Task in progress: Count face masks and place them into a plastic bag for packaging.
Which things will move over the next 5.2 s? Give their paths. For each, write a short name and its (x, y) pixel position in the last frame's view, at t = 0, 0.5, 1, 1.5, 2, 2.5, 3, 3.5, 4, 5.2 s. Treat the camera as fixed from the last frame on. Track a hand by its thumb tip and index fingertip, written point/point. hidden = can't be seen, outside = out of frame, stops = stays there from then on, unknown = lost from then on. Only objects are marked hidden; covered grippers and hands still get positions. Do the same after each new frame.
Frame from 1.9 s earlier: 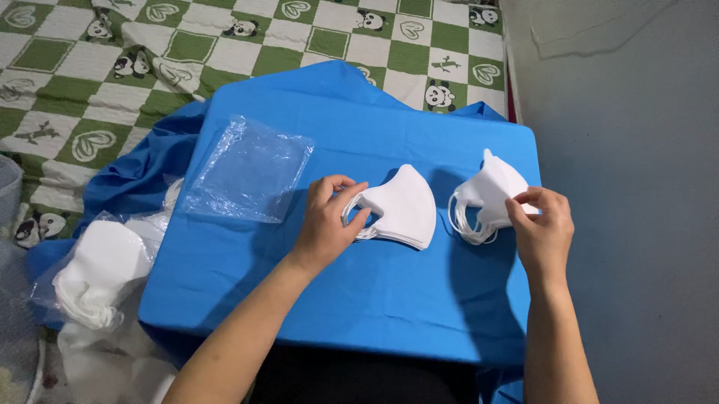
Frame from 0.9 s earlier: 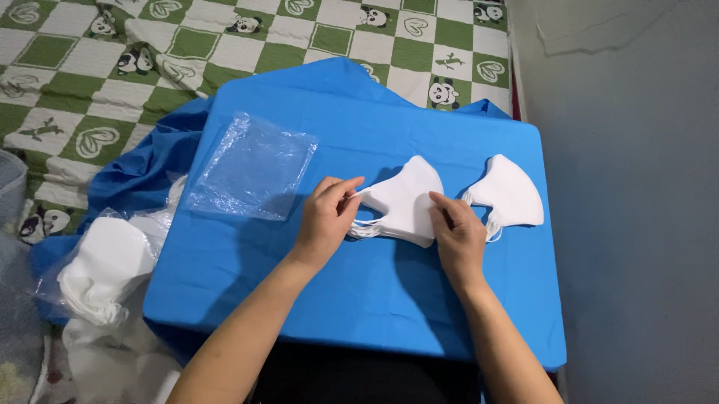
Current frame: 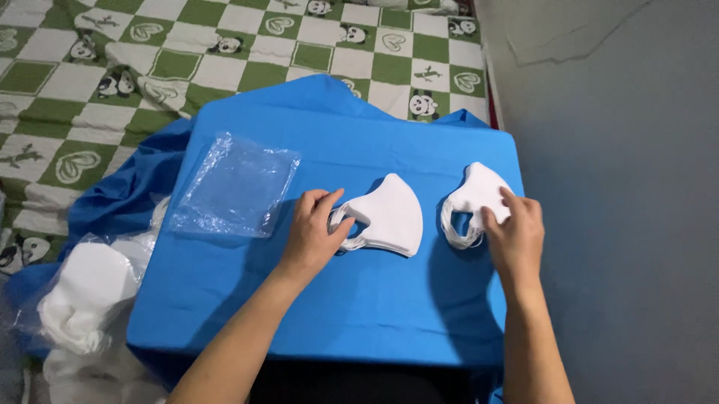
white face mask: (483, 195) (483, 196) (485, 199) (393, 205) (391, 211) (389, 212) (389, 212) (389, 212) hidden hidden
white face mask: hidden hidden hidden (490, 199) (490, 199) (490, 199) (484, 198) (474, 198) (396, 209) (389, 211)
left hand: (352, 222)/(341, 192) (348, 219)/(342, 193) (359, 222)/(351, 194) (349, 219)/(347, 183) (343, 213)/(344, 187) (346, 220)/(346, 196) (347, 217)/(342, 193) (352, 216)/(353, 194) (377, 238)/(374, 197) (346, 220)/(343, 196)
right hand: (484, 211)/(502, 191) (492, 217)/(509, 212) (495, 228)/(498, 188) (428, 225)/(417, 199) (417, 226)/(412, 205) (431, 225)/(431, 205) (495, 213)/(515, 205) (489, 207)/(501, 205) (412, 225)/(435, 182) (446, 219)/(445, 202)

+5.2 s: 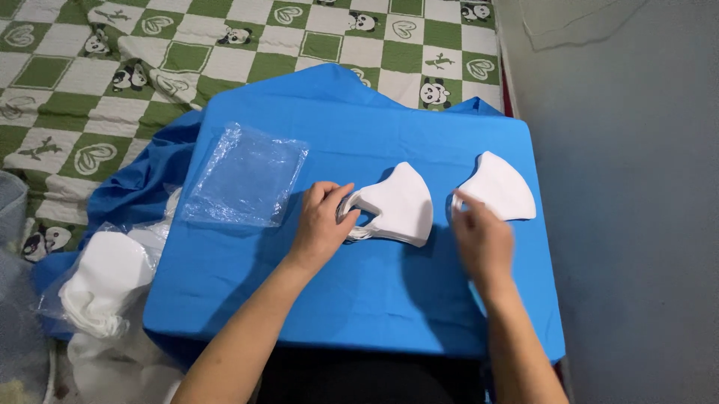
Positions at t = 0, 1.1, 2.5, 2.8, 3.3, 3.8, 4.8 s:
white face mask: (500, 187) (458, 186) (398, 203) (398, 203) (398, 203) (398, 203) hidden
white face mask: hidden (502, 186) (502, 186) (502, 186) (495, 190) (463, 195) (400, 198)
left hand: (355, 212)/(352, 188) (384, 226)/(381, 191) (352, 214)/(352, 193) (357, 211)/(351, 189) (356, 209)/(353, 188) (385, 228)/(376, 187) (354, 201)/(354, 180)
right hand: (456, 211)/(455, 193) (466, 207)/(490, 171) (439, 214)/(438, 193) (516, 206)/(534, 192) (507, 207)/(521, 204) (475, 201)/(489, 205) (426, 214)/(425, 198)

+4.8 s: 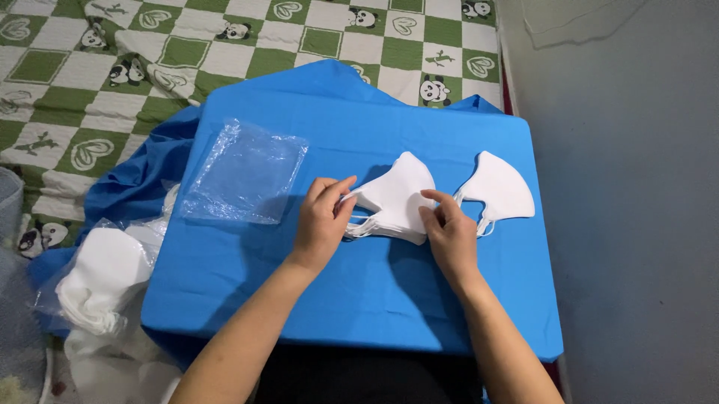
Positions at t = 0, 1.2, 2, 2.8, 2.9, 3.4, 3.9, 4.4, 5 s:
white face mask: (499, 187) (499, 187) (460, 186) (403, 193) (401, 194) (399, 197) (399, 198) (399, 198) hidden
white face mask: hidden hidden (498, 186) (498, 186) (498, 186) (498, 186) (498, 186) (490, 185) (408, 195)
left hand: (353, 197)/(353, 176) (360, 205)/(352, 179) (385, 219)/(374, 181) (351, 194)/(354, 171) (352, 194)/(357, 172) (352, 207)/(354, 185) (361, 201)/(353, 176) (364, 205)/(362, 180) (373, 219)/(369, 180)
right hand: (425, 211)/(424, 194) (507, 199)/(524, 187) (474, 196)/(490, 190) (428, 215)/(420, 197) (427, 213)/(420, 196) (424, 222)/(420, 205) (503, 205)/(525, 195) (501, 201)/(514, 199) (420, 218)/(450, 167)

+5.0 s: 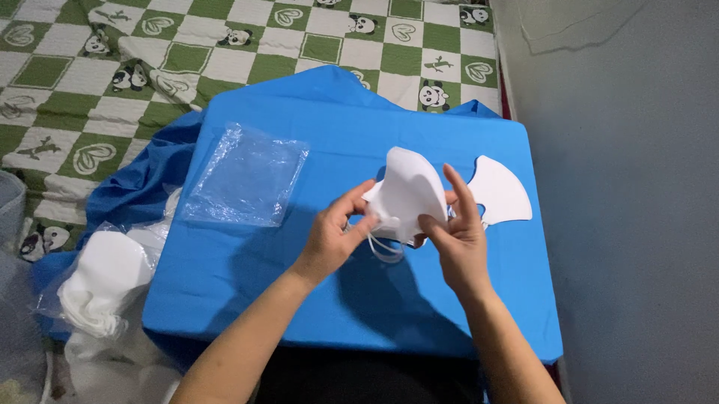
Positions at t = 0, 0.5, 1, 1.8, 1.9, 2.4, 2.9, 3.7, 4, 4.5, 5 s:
white face mask: (499, 191) (499, 191) (499, 191) (499, 191) (499, 191) (491, 190) (454, 208) (401, 197) stops
left hand: (373, 221)/(369, 183) (351, 196)/(345, 169) (370, 209)/(356, 177) (363, 210)/(356, 181) (362, 209)/(356, 182) (362, 211)/(357, 182) (394, 241)/(386, 188) (354, 198)/(355, 185) (364, 214)/(354, 184) stops
right hand: (420, 220)/(449, 170) (432, 211)/(426, 198) (428, 222)/(420, 204) (507, 211)/(524, 200) (505, 211)/(524, 202) (506, 210)/(516, 211) (475, 223)/(483, 223) (427, 214)/(427, 199) (424, 216)/(421, 201) (494, 201)/(504, 184) (509, 209)/(522, 203)

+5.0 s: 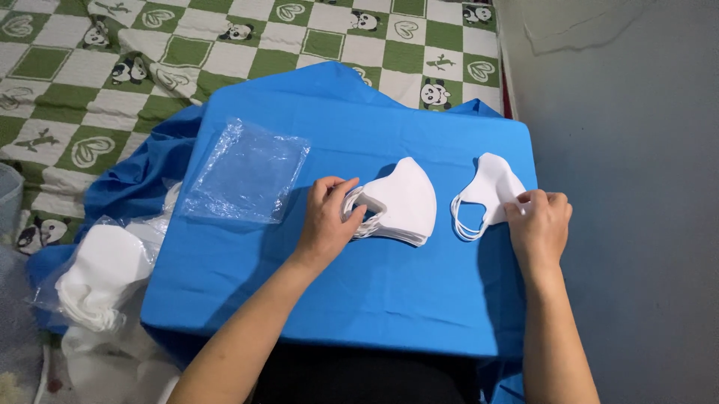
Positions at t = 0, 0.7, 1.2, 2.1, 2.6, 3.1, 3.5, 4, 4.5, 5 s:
stack of white face masks: (402, 208) (402, 208) (402, 208) (402, 208) (402, 208) (402, 208) (402, 208) (402, 208) (402, 208) (418, 202)
white face mask: (493, 187) (452, 192) (412, 190) (401, 196) (401, 196) (401, 196) (401, 196) hidden hidden hidden
white face mask: hidden (501, 188) (501, 188) (501, 188) (493, 189) (496, 189) (444, 186) (411, 190) (404, 196) hidden
left hand: (362, 208)/(357, 182) (390, 235)/(385, 181) (355, 197)/(353, 170) (359, 207)/(360, 181) (363, 203)/(358, 179) (368, 206)/(366, 180) (391, 238)/(370, 165) (357, 196)/(357, 174) (364, 194)/(350, 169) (412, 194)/(382, 177)
right hand: (510, 209)/(524, 203) (465, 221)/(467, 185) (438, 209)/(432, 183) (442, 213)/(444, 192) (511, 202)/(536, 186) (513, 193)/(527, 194) (480, 203)/(476, 198) (442, 205)/(449, 179) (426, 204)/(451, 181) (420, 211)/(441, 186)

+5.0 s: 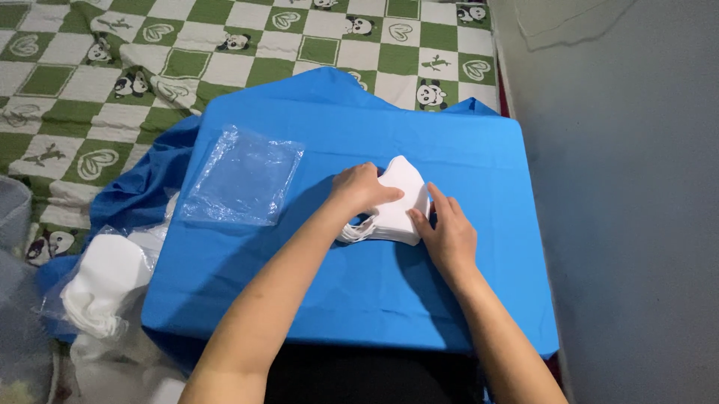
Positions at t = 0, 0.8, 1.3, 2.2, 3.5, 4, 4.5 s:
clear plastic bag: (243, 177) (243, 177) (243, 177) (249, 177) (341, 211) (367, 204) (370, 202)
stack of white face masks: (397, 202) (393, 245) (395, 247) (367, 277) (368, 283) (344, 276) (339, 270)
left hand: (403, 194)/(375, 179) (400, 262)/(385, 220) (395, 259)/(387, 231) (214, 206)/(226, 163) (299, 235)/(314, 213) (338, 225)/(337, 224) (339, 217)/(341, 197)
right hand: (412, 212)/(433, 186) (411, 273)/(423, 214) (414, 261)/(431, 214) (410, 266)/(419, 223) (410, 274)/(414, 233) (386, 266)/(374, 228) (376, 258)/(359, 242)

